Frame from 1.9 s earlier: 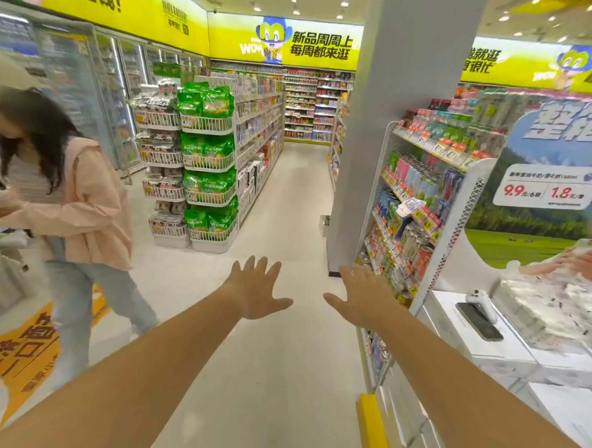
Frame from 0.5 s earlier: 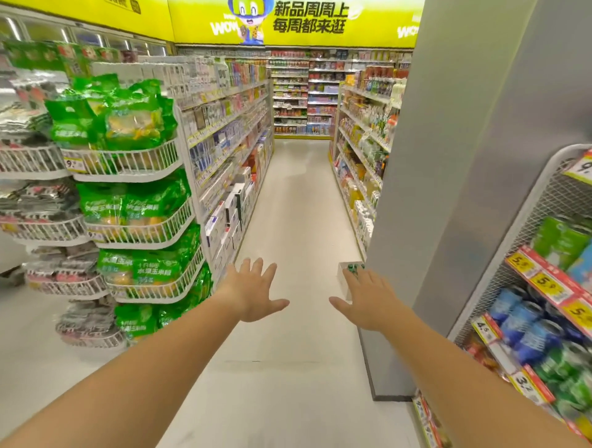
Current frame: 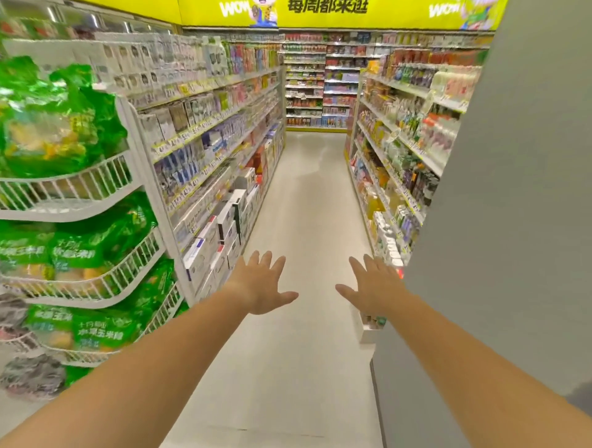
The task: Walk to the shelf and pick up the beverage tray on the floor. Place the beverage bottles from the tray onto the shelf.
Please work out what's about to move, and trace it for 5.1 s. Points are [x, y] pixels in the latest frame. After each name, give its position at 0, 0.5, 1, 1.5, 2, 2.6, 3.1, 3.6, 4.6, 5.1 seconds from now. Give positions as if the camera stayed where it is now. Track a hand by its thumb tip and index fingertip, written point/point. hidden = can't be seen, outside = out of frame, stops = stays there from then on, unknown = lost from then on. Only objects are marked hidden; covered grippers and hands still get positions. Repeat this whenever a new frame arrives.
Starbucks coffee bottle with green cap: hidden [365, 305] [365, 305] [365, 305] [365, 305] [365, 305] [365, 305] [367, 300] [414, 257] [459, 224]
Starbucks coffee bottle with green cap: hidden [375, 316] [375, 316] [375, 316] [375, 316] [375, 316] [376, 316] [377, 317] [416, 271] [461, 237]
left hand: [296, 291]/[282, 253] [297, 197]/[292, 177] [333, 176]/[335, 163] [378, 192]/[388, 185] [386, 229]/[404, 227] [365, 292]/[379, 289] [360, 308]/[367, 307] [364, 304]/[368, 300] [405, 251]/[409, 251] [435, 212]/[445, 209]
right hand: [338, 283]/[353, 255] [327, 200]/[340, 187] [358, 182]/[371, 177] [396, 202]/[415, 203] [394, 240]/[409, 247] [370, 300]/[381, 307] [370, 314]/[382, 309] [371, 311]/[379, 313] [405, 258]/[412, 259] [439, 222]/[443, 223]

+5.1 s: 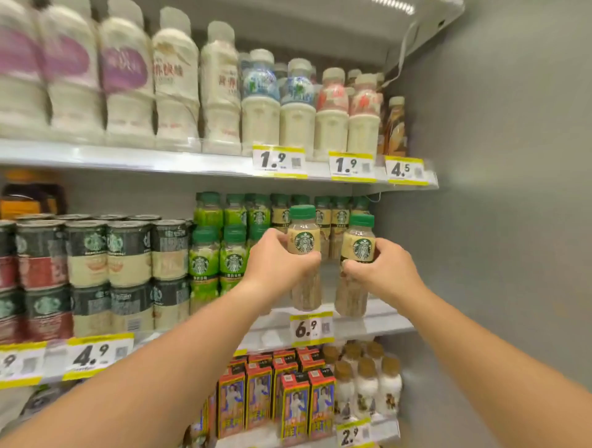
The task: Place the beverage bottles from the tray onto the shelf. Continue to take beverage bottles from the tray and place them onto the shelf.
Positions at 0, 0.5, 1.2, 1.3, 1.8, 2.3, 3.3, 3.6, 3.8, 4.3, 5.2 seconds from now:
Starbucks coffee bottle with green cap: [304, 258] [302, 267] [293, 263] [290, 263] [285, 259] stops
Starbucks coffee bottle with green cap: [355, 264] [338, 268] [320, 266] [317, 264] [306, 261] [307, 259] stops
left hand: [321, 251]/[291, 240] [312, 262]/[303, 256] [293, 291]/[288, 283] [288, 291]/[283, 281] [285, 282]/[278, 273] [291, 287]/[280, 278] [318, 445]/[293, 386] outside outside outside outside
right hand: [345, 264]/[352, 259] [330, 268]/[336, 262] [317, 296]/[321, 286] [315, 295]/[317, 282] [306, 289]/[309, 278] [305, 285]/[309, 280] [330, 431]/[344, 374] outside outside outside outside

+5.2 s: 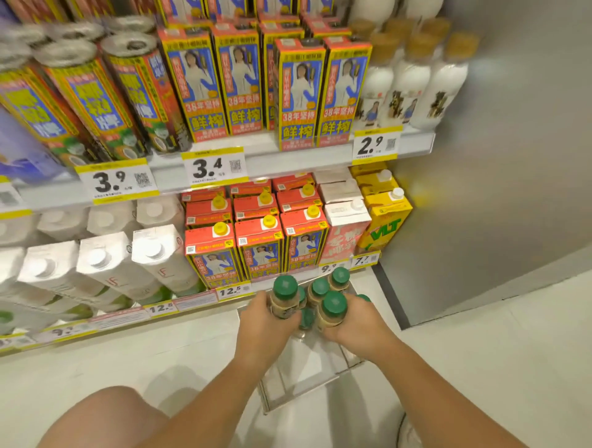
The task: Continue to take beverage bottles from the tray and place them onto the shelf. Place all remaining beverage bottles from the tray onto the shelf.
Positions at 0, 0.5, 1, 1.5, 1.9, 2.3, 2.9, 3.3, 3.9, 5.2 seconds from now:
Starbucks coffee bottle with green cap: [285, 299] [343, 84] hidden outside outside outside outside outside outside outside
Starbucks coffee bottle with green cap: [331, 314] [423, 102] hidden outside outside outside outside outside outside outside
left hand: [300, 313]/[284, 305] [355, 143]/[345, 114] unknown
right hand: [319, 326]/[324, 314] [391, 143]/[393, 101] unknown

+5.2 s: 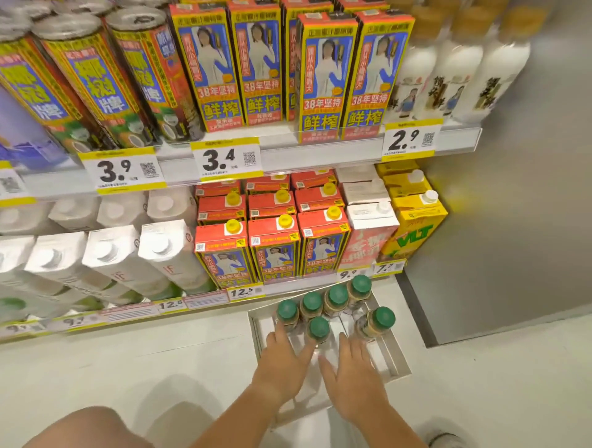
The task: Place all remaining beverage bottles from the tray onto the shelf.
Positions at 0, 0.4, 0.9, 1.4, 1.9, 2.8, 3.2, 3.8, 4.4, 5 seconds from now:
Starbucks coffee bottle with green cap: [289, 316] [288, 316] [291, 298] [329, 13] hidden outside outside outside outside outside
Starbucks coffee bottle with green cap: [318, 334] [318, 335] [331, 304] [429, 23] hidden outside outside outside outside outside
left hand: [315, 338]/[286, 319] [305, 322]/[294, 309] [308, 311]/[295, 301] [376, 30]/[328, 45] unknown
right hand: [323, 352]/[343, 327] [306, 344]/[313, 327] [316, 320]/[328, 303] [401, 34]/[418, 22] unknown

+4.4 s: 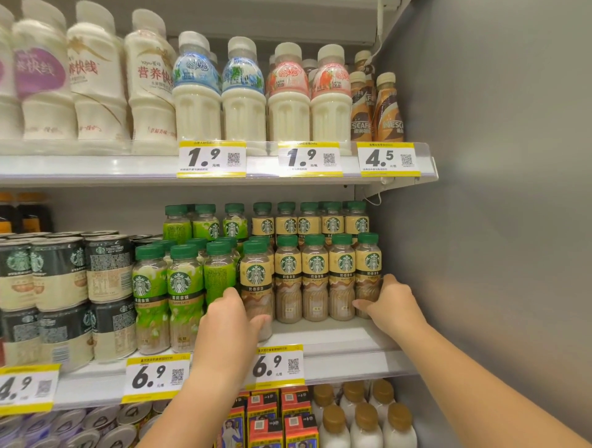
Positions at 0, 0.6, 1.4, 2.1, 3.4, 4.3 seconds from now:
Starbucks coffee bottle with green cap: outside outside outside outside outside [293, 279]
Starbucks coffee bottle with green cap: outside outside outside outside outside [340, 282]
left hand: [268, 311]/[238, 302] [309, 428]/[285, 351] outside outside outside [307, 277]/[300, 278]
right hand: [354, 299]/[378, 286] [338, 381]/[375, 327] outside outside outside [334, 289]/[335, 281]

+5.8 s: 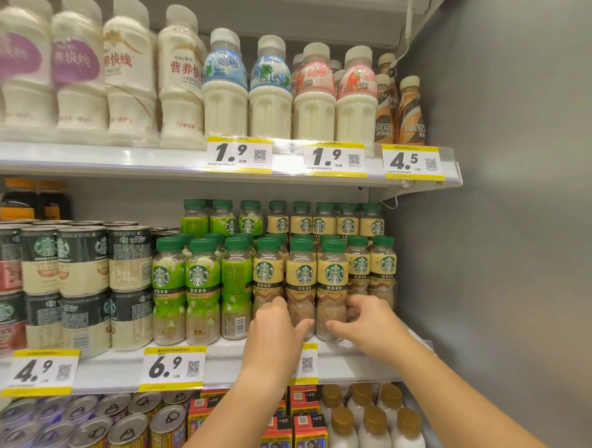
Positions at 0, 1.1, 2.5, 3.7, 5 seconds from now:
Starbucks coffee bottle with green cap: [332, 289] [334, 272] stops
Starbucks coffee bottle with green cap: outside outside outside outside [373, 275]
Starbucks coffee bottle with green cap: outside outside outside outside [411, 277]
left hand: [312, 311]/[289, 312] [318, 388]/[294, 318] outside outside [393, 263]/[371, 244]
right hand: [325, 322]/[333, 314] [329, 350]/[355, 298] outside outside [400, 278]/[407, 276]

